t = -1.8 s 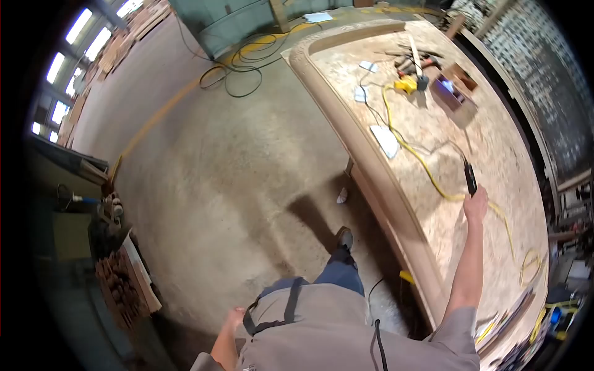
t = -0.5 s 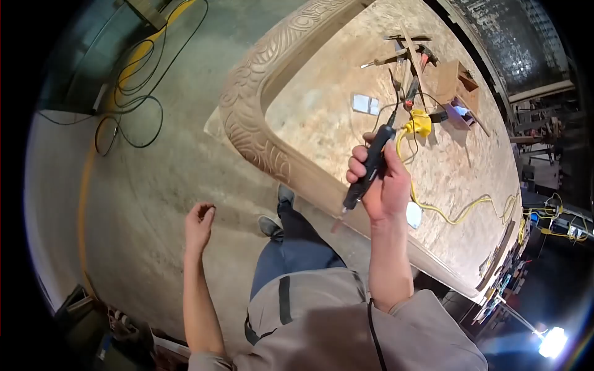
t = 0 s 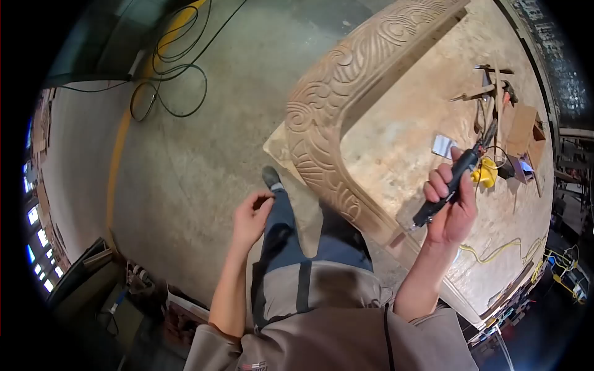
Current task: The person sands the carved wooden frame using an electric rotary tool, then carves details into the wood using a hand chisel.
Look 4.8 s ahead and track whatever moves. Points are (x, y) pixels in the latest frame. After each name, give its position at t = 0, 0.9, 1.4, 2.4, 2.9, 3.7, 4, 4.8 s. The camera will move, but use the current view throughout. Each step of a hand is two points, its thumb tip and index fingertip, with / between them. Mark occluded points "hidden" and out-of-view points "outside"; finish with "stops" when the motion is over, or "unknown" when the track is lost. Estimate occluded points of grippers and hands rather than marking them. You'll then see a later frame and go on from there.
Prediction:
black electric rotary tool: (447, 186) (430, 159) (399, 96) (381, 98) (377, 97) (371, 98) (371, 98) (371, 90)
left hand: (270, 200)/(272, 196) (259, 152)/(259, 134) (296, 137)/(283, 103) (291, 147)/(275, 124) stops
right hand: (471, 172)/(455, 147) (453, 164)/(443, 144) (385, 89)/(391, 81) (364, 106)/(359, 86) (358, 103)/(355, 90) (349, 112)/(349, 93) (349, 112)/(349, 94) (351, 103)/(352, 85)

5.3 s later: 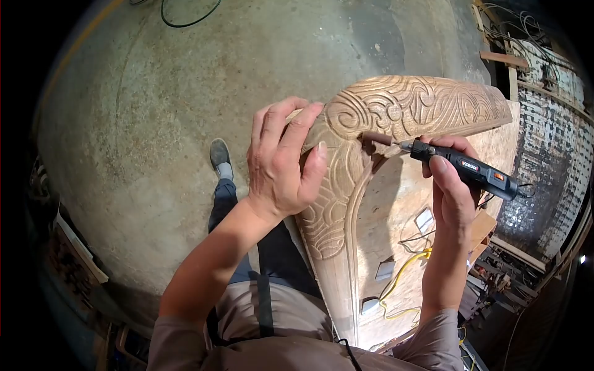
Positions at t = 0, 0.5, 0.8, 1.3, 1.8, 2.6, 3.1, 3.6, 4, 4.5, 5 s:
right hand: (433, 162)/(433, 138) (431, 168)/(430, 145) (446, 168)/(442, 142) (432, 171)/(431, 144) (430, 177)/(428, 151) (432, 172)/(430, 148) (449, 168)/(441, 143) (432, 167)/(427, 144) (440, 157)/(436, 132) (432, 161)/(432, 137) (435, 170)/(434, 146)

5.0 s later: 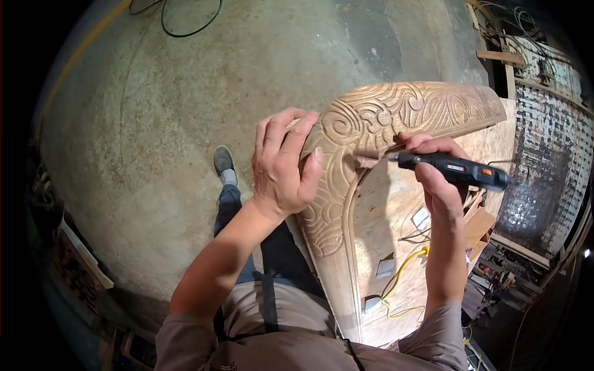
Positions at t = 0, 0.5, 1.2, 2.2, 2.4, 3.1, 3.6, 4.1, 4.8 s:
black electric rotary tool: (451, 169) (422, 226) (423, 209) (416, 211) (419, 210) (422, 210) (427, 205) (448, 264) (461, 170)
right hand: (421, 169)/(420, 148) (405, 207)/(417, 191) (397, 193)/(411, 178) (389, 198)/(402, 178) (393, 196)/(403, 178) (396, 193)/(407, 176) (401, 191)/(411, 174) (434, 254)/(444, 236) (433, 164)/(432, 143)

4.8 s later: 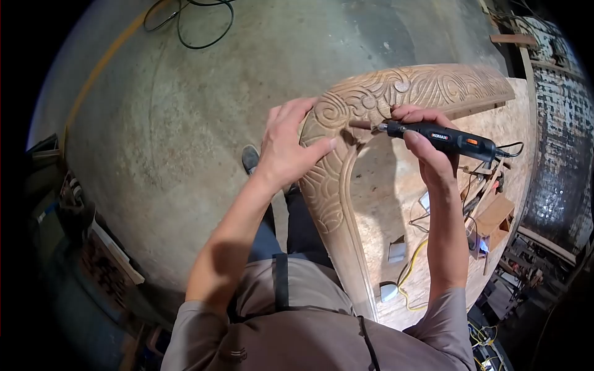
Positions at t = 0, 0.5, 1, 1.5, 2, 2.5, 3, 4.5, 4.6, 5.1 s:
black electric rotary tool: (439, 138) (429, 143) (459, 199) (339, 304) (330, 227) (295, 182) (279, 160) (280, 152) (279, 150) (282, 146)
right hand: (408, 135)/(407, 116) (393, 143)/(393, 126) (437, 198)/(430, 180) (317, 289)/(328, 290) (337, 202)/(347, 205) (318, 163)/(321, 181) (306, 146)/(312, 161) (306, 141)/(314, 161) (307, 140)/(315, 159) (306, 134)/(317, 152)

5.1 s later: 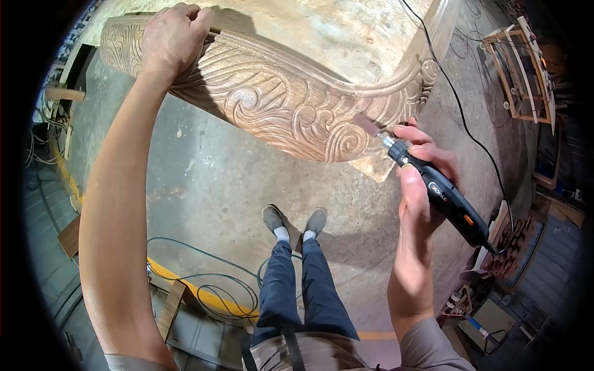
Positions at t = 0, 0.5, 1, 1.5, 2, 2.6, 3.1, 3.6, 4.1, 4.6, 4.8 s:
black electric rotary tool: (437, 191) (441, 189) (442, 189) (438, 192) (437, 192) (446, 188) (454, 182) (452, 183) (453, 180) (449, 184) (445, 190)
left hand: (193, 23)/(193, 19) (200, 13)/(194, 14) stops
right hand: (406, 171)/(414, 147) (411, 168)/(420, 146) (410, 166)/(419, 144) (402, 171)/(414, 148) (403, 169)/(416, 149) (411, 162)/(421, 144) (422, 158)/(430, 138) (418, 159)/(425, 139) (421, 156)/(427, 136) (413, 158)/(423, 140) (408, 163)/(418, 143)

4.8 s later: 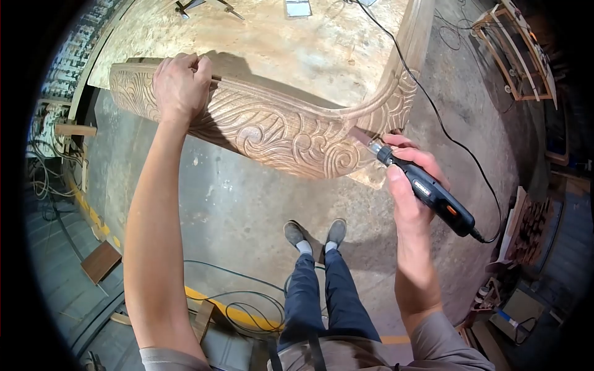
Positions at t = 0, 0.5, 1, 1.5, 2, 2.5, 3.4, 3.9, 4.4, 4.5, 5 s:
black electric rotary tool: (425, 188) (418, 195) (431, 202) (430, 204) (421, 223) (383, 237) (374, 233) (369, 236) (364, 235) (364, 235) (371, 241)
left hand: (203, 60)/(197, 66) (203, 59)/(197, 66) (203, 58)/(197, 67) (202, 59)/(197, 67) (210, 62)/(206, 70) (215, 58)/(211, 67) stops
right hand: (389, 171)/(396, 152) (381, 178)/(388, 159) (406, 184)/(412, 168) (410, 186)/(413, 171) (398, 196)/(409, 183) (368, 201)/(383, 192) (361, 196)/(378, 187) (354, 196)/(376, 190) (350, 195)/(371, 187) (349, 195)/(371, 186) (356, 198)/(377, 192)

